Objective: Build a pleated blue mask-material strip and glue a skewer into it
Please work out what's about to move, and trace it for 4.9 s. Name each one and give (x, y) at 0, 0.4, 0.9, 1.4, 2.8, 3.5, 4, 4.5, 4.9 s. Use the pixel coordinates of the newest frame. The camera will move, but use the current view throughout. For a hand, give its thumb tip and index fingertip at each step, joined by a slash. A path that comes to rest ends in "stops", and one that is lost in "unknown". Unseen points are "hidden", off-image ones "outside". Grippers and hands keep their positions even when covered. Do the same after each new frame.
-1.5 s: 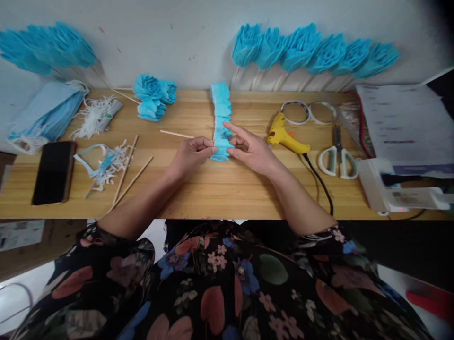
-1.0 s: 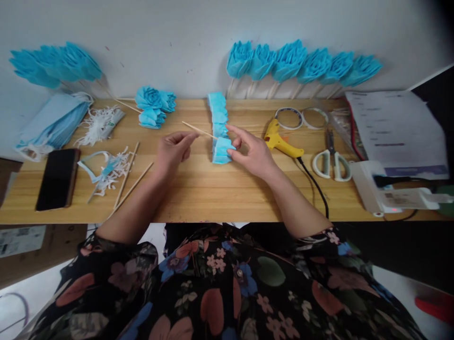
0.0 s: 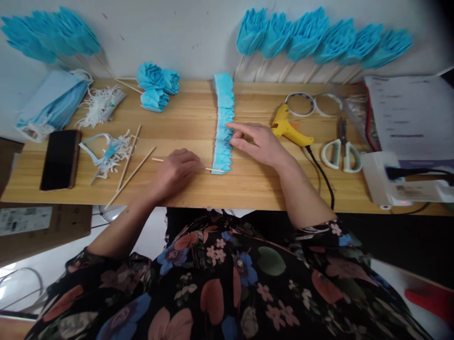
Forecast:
left hand: (200, 166)/(203, 170) (199, 166)/(201, 167) (200, 164)/(199, 170) (198, 163)/(199, 168) (200, 163)/(201, 168) (200, 163)/(200, 167) (201, 164)/(201, 166) (200, 164)/(202, 167) (204, 144)/(205, 149)
right hand: (229, 141)/(222, 129) (231, 136)/(225, 131) (230, 145)/(226, 147) (225, 170)/(225, 169) (230, 143)/(230, 149) (287, 125)/(279, 119) (289, 137)/(293, 119) (295, 131)/(295, 114) (251, 111)/(239, 102)

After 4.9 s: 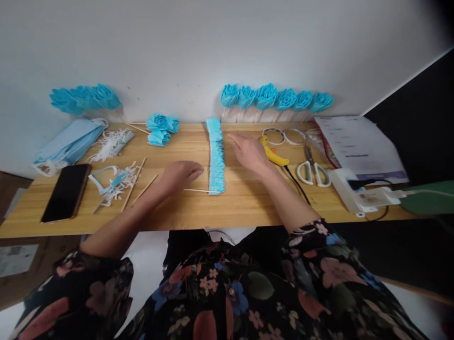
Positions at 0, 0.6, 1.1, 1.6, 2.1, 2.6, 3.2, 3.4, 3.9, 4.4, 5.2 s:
white tape roll: (273, 137) (273, 137) (273, 137) (295, 136) (290, 138) (288, 142) (292, 141) stops
left hand: (201, 170)/(201, 174) (204, 162)/(201, 167) (205, 163)/(202, 168) (205, 164)/(201, 170) (206, 165)/(201, 172) (207, 165)/(202, 171) (203, 161)/(199, 168) (204, 163)/(202, 169) (208, 165)/(201, 169) (209, 156)/(199, 170) (231, 160)/(219, 170)
right hand: (236, 144)/(227, 138) (242, 141)/(235, 137) (277, 143)/(275, 143) (297, 139)/(296, 141) (291, 146)/(290, 145) (282, 138)/(284, 138) (231, 148)/(232, 153) (231, 153)/(229, 155) (228, 153)/(228, 153) (229, 138)/(237, 153) (225, 148)/(226, 161)

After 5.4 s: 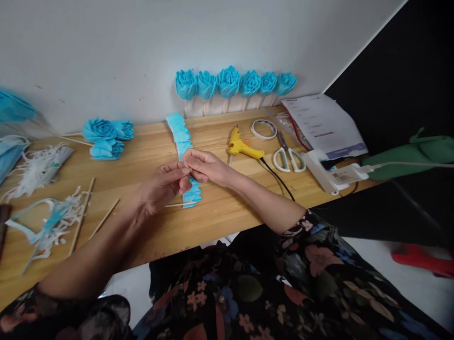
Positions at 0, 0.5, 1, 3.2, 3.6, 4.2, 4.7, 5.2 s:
wooden skewer: (82, 216) (82, 216) (82, 216) (82, 216) (77, 214) (95, 213) stops
wooden skewer: (104, 221) (104, 221) (104, 221) (93, 222) (86, 211) (103, 210) stops
left hand: (193, 168)/(181, 180) (163, 238)/(158, 250) (121, 259)/(121, 263) (86, 231)/(89, 236) (80, 222)/(72, 221) (74, 219)/(85, 206) (59, 220)/(84, 208) (13, 222)/(27, 201)
right hand: (179, 155)/(187, 169) (183, 150)/(197, 164) (187, 137)/(202, 158) unknown

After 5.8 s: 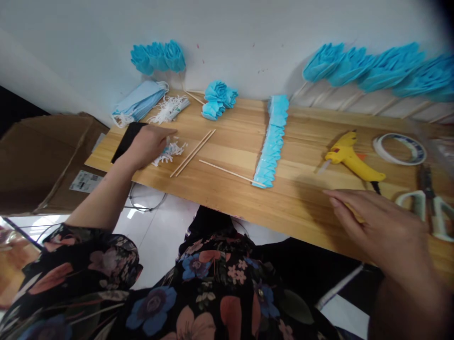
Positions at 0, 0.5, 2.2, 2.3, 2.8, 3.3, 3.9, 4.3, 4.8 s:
wooden skewer: (192, 154) (192, 154) (192, 154) (192, 154) (192, 154) (192, 154) (199, 136) (202, 135) (197, 142)
wooden skewer: (196, 153) (196, 153) (196, 153) (196, 153) (196, 153) (196, 153) (202, 135) (206, 134) (204, 145)
white and blue mask scraps: (167, 150) (166, 146) (157, 151) stops
left hand: (163, 137)/(173, 131) (175, 146)/(187, 145) (196, 240)/(209, 229) (194, 232)/(204, 226) (241, 177)/(246, 190) (196, 151)/(196, 141) (188, 147)/(193, 144) (190, 145)/(197, 141) (206, 114)/(201, 93)
right hand: (332, 199)/(326, 194) (327, 197)/(321, 192) (338, 195)/(324, 191) (349, 192)/(334, 187) (364, 171)/(365, 165) (325, 152)/(315, 144) (295, 141)/(299, 128) (295, 142)/(294, 131) (294, 143)/(294, 133)

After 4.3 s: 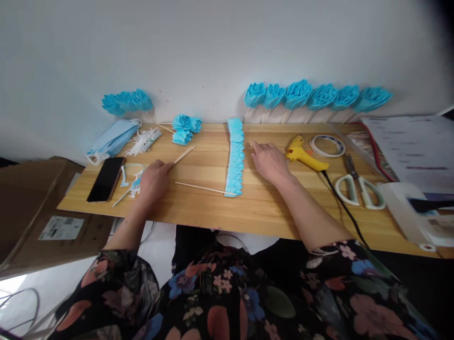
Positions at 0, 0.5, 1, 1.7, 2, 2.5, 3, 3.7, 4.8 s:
wooden skewer: (179, 159) (179, 168) stops
left hand: (166, 170)/(174, 166) (177, 142)/(170, 125) (187, 135)/(176, 112) unknown
right hand: (254, 154)/(253, 145) (253, 154)/(253, 146) (252, 154)/(252, 147) (252, 154)/(251, 150) (254, 148)/(248, 143) (211, 130)/(204, 116) (203, 131)/(192, 116) (203, 124)/(197, 119) (188, 138)/(181, 130)

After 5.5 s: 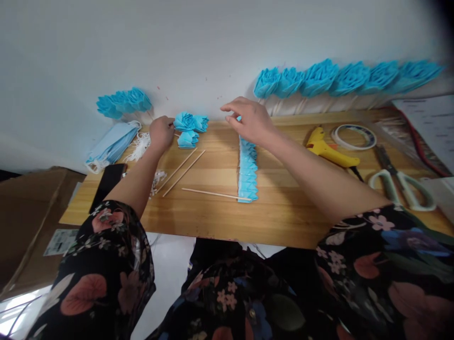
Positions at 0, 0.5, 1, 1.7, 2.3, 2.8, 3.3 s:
wooden skewer: (177, 170) (177, 170) (177, 170) (177, 170) (177, 170) (177, 170) (183, 157)
wooden skewer: (184, 173) (184, 173) (184, 173) (184, 173) (184, 173) (184, 173) (186, 157)
right hand: (226, 116)/(218, 111) (237, 123)/(228, 120) (251, 149)/(242, 146) (261, 161)/(251, 159) (272, 154)/(259, 148) stops

